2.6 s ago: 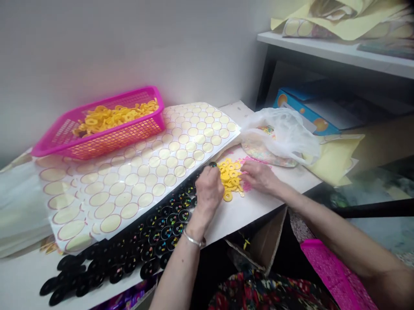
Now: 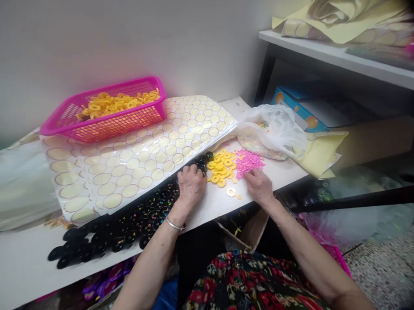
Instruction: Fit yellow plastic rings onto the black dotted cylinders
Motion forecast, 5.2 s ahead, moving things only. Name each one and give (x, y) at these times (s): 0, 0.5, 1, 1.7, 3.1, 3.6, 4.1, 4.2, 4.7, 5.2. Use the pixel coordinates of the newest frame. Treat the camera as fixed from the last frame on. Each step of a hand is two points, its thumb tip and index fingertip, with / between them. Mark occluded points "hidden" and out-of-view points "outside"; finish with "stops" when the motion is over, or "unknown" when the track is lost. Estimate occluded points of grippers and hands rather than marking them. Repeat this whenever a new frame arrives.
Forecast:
black dotted cylinder: (148, 242) (148, 242) (148, 242) (148, 260) (217, 204) (220, 201) (221, 200) (219, 200) (220, 203) (222, 206)
yellow plastic ring with tab: (232, 193) (232, 193) (232, 193) (232, 193) hidden (232, 194) (231, 193) (226, 197) (220, 199) (223, 201)
left hand: (205, 177)/(202, 176) (207, 180)/(204, 177) (160, 254)/(150, 254) (163, 249)/(151, 246) (221, 206)/(221, 204) (224, 205)/(221, 200) (227, 203)/(222, 199) (225, 203)/(222, 199) (215, 200)/(219, 196) (219, 196)/(224, 196)
right hand: (251, 178)/(246, 181) (249, 190)/(251, 195) (252, 188)/(254, 191) (251, 185)/(250, 188) (221, 203)/(220, 209) (233, 197)/(236, 197) (229, 198)/(231, 194) (226, 201)/(227, 196) (221, 203)/(222, 203) (223, 194)/(220, 197)

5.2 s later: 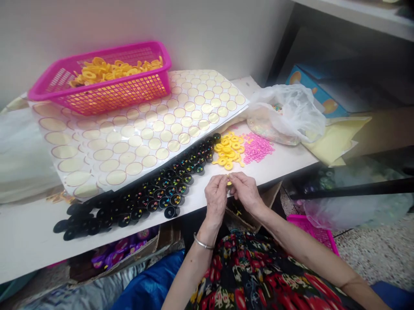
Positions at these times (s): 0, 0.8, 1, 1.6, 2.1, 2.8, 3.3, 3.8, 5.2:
black dotted cylinder: (230, 188) (228, 183) (229, 181) (225, 184) (223, 177) (232, 192) (241, 205) (256, 219) (251, 224)
yellow plastic ring with tab: (229, 183) (229, 178) (230, 177) (224, 180) (223, 173) (226, 174) (240, 200) (255, 214) (252, 219)
left hand: (226, 178)/(230, 179) (229, 173)/(229, 181) (230, 171)/(228, 180) (224, 170)/(224, 179) (223, 166)/(221, 177) (225, 170)/(225, 176) (254, 212)/(246, 200) (259, 220)/(260, 214) (260, 225)/(258, 222)
right hand: (231, 176)/(227, 180) (226, 182)/(225, 179) (224, 180)/(226, 178) (224, 172)/(225, 176) (219, 180)/(222, 175) (222, 181)/(224, 175) (253, 219)/(246, 198) (259, 234)/(247, 212) (252, 231)/(242, 217)

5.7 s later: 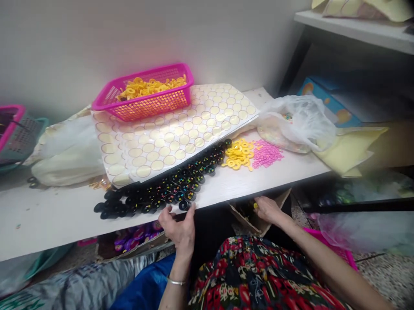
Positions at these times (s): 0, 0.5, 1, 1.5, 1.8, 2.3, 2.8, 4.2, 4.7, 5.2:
black dotted cylinder: (210, 171) (210, 171) (210, 172) (233, 181) (234, 179) stops
left hand: (192, 205)/(174, 204) (192, 204)/(183, 204) (202, 205)/(192, 199) (237, 184)/(235, 178) (239, 182)/(236, 175) (239, 182)/(237, 176) (240, 183)/(237, 177) (241, 183)/(238, 179) stops
right hand: (258, 209)/(256, 206) (246, 188)/(248, 192) (210, 175)/(213, 172) (258, 169)/(255, 170) (258, 167)/(255, 171) (256, 163)/(256, 167) (261, 167)/(258, 168) (246, 175)/(244, 178) (239, 177)/(238, 183) (241, 167)/(239, 169)

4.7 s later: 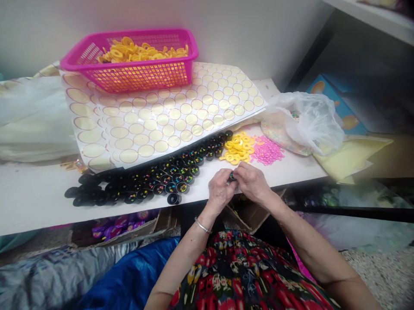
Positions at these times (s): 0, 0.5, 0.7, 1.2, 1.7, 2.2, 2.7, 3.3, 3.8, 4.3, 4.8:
black dotted cylinder: (232, 177) (233, 176) (233, 177) (233, 177) (235, 176) (235, 179) (234, 178) (234, 179) (233, 179) (236, 182) (251, 206)
yellow plastic ring with tab: hidden hidden hidden (239, 153) (237, 190) (235, 176) (234, 174) (234, 176) (233, 176) (238, 178) (252, 203)
left hand: (234, 182)/(236, 177) (237, 181)/(235, 177) (236, 181)/(235, 178) (237, 182)/(235, 173) (236, 183)/(233, 185) (235, 169)/(231, 174) (233, 169)/(231, 170) (233, 167)/(235, 174) (233, 168)/(234, 175) (245, 187)/(235, 173) (260, 220)/(259, 202)
right hand: (238, 174)/(236, 180) (241, 164)/(239, 165) (236, 159)/(233, 159) (239, 154)/(236, 158) (237, 193)/(234, 186) (235, 181)/(234, 176) (234, 179)/(234, 177) (236, 168)/(234, 173) (234, 168)/(233, 173) (240, 175)/(241, 177) (249, 190)/(241, 191)

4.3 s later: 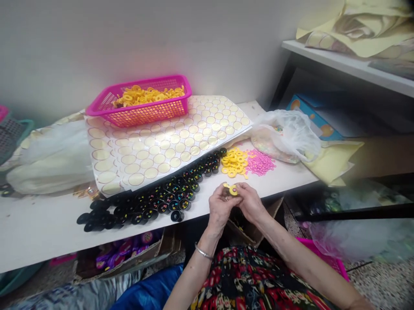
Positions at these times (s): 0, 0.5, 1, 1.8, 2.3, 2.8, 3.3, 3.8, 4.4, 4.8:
black dotted cylinder: (177, 216) (177, 216) (177, 216) (177, 216) (177, 216) (179, 221) (200, 217) (220, 192) (243, 156) (274, 120)
black dotted cylinder: (233, 194) (247, 215) (254, 229) (253, 226) hidden hidden hidden hidden hidden hidden
yellow plastic ring with tab: (234, 190) (248, 212) (257, 228) (256, 225) (253, 217) hidden hidden hidden hidden hidden
left hand: (241, 198)/(231, 186) (256, 226)/(253, 210) (263, 246)/(264, 227) (261, 240)/(262, 225) (197, 217)/(180, 214) (187, 216)/(177, 213) (205, 217)/(198, 210) (225, 195)/(219, 188) (251, 159)/(244, 154) (277, 125)/(276, 123)
right hand: (235, 186)/(237, 189) (245, 200)/(238, 202) (262, 233)/(248, 220) (259, 239)/(246, 226) (258, 219)/(251, 217) (259, 216)/(255, 214) (248, 174)/(249, 177) (285, 131)/(278, 132) (264, 129)/(264, 130) (280, 112)/(279, 116)

